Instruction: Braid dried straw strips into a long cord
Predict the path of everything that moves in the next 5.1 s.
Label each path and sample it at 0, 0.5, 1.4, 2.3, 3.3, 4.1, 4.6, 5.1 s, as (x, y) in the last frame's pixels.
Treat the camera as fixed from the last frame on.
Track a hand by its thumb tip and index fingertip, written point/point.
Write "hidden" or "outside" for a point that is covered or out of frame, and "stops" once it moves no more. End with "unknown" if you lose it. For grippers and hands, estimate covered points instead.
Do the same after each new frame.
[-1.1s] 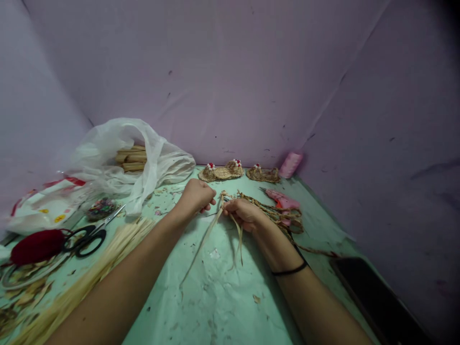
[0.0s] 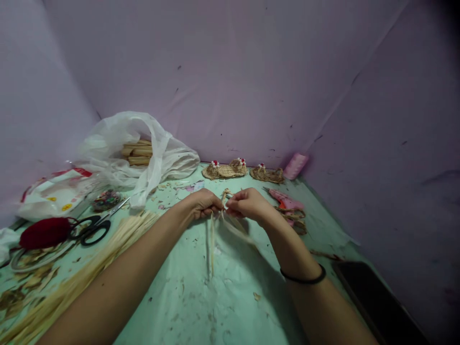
left hand: (224, 208)/(216, 207) (219, 213)/(217, 215) (226, 212)/(226, 215) (225, 212)/(220, 213) unknown
right hand: (228, 206)/(228, 211) (223, 210)/(228, 211) (227, 213)/(228, 210) (228, 202)/(230, 210) (226, 217)/(229, 216) (229, 218)/(224, 219) (223, 221)/(225, 222) (228, 214)/(227, 216)

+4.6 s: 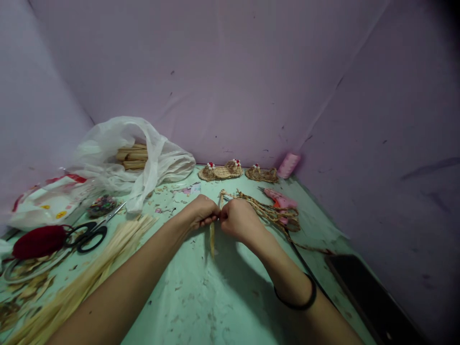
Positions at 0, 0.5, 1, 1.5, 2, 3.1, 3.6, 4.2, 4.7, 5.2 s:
pale dried straw strip: hidden hidden hidden hidden hidden hidden (102, 273) (275, 259) (243, 240) (242, 238)
left hand: (219, 216)/(216, 217) (219, 215)/(217, 217) (223, 227)/(221, 227) (223, 217)/(225, 221) (221, 220)/(218, 222) unknown
right hand: (220, 222)/(222, 223) (225, 214)/(224, 216) (224, 219)/(224, 217) (225, 219)/(224, 216) (226, 223)/(226, 225) (160, 213)/(159, 215) (130, 243)/(134, 247) (255, 226)/(261, 224) (233, 221)/(228, 222) (223, 219)/(226, 226)

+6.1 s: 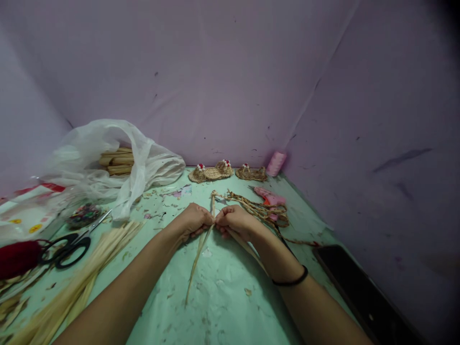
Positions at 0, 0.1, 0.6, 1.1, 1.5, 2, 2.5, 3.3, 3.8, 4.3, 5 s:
braided straw cord with loose ends: (213, 222) (213, 223) (211, 223) (213, 222) (211, 222) (213, 219) (213, 217) (213, 216) (215, 213) (214, 211) (212, 225)
left hand: (212, 224)/(209, 225) (212, 224)/(209, 226) (206, 229)/(206, 233) (212, 225)/(210, 231) (212, 224)/(213, 225) (210, 221)/(212, 225) (210, 222)/(213, 224) (212, 217)/(207, 223) (214, 229)/(213, 230) (213, 222)/(212, 225) (212, 232)/(215, 235)

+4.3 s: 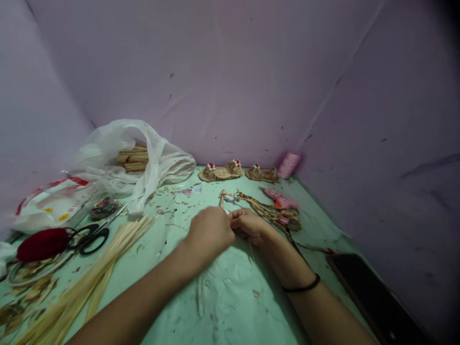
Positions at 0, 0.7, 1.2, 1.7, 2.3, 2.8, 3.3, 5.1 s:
braided straw cord with loose ends: (224, 211) (222, 224) (223, 223) (221, 224) (223, 221) (220, 222) (222, 213) hidden
left hand: (223, 221)/(221, 224) (221, 231)/(224, 234) (222, 229)/(220, 229) (221, 226)/(218, 225) (224, 226)/(220, 227) (222, 230)/(220, 236) (223, 230)/(219, 234) unknown
right hand: (226, 227)/(225, 225) (226, 229)/(226, 226) (230, 229)/(228, 229) (224, 237)/(226, 237) (227, 224)/(229, 225) (225, 228)/(223, 227) (225, 228)/(223, 227) (147, 228)/(146, 227)

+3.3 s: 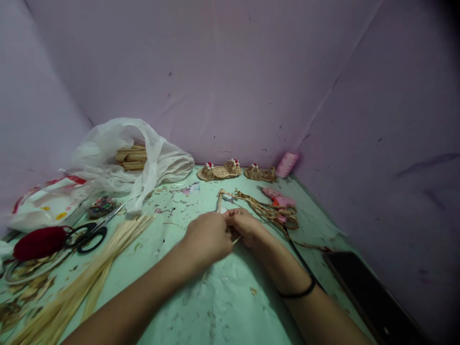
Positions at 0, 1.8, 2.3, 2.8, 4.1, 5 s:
braided straw cord with loose ends: (220, 211) hidden hidden (217, 223) (220, 220) (221, 220)
pale dried straw strip: hidden hidden (112, 254) (244, 219) (283, 265) (271, 251)
right hand: (223, 226)/(221, 225) (145, 226)/(144, 225) (143, 214)/(143, 213) (226, 156)/(229, 161) (229, 223)/(228, 225) (229, 225)/(228, 226)

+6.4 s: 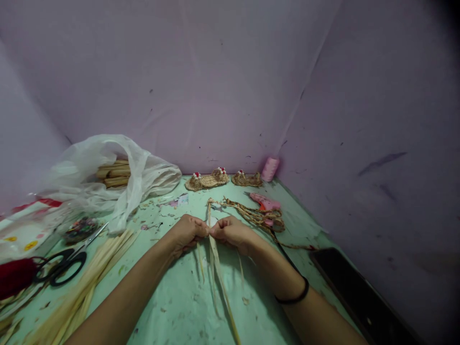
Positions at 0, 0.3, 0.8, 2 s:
pale dried straw strip: (222, 286) (217, 290) (213, 315) (199, 298)
left hand: (209, 233)/(205, 235) (205, 242)/(203, 246) (227, 264)/(229, 264) (208, 241)/(208, 247)

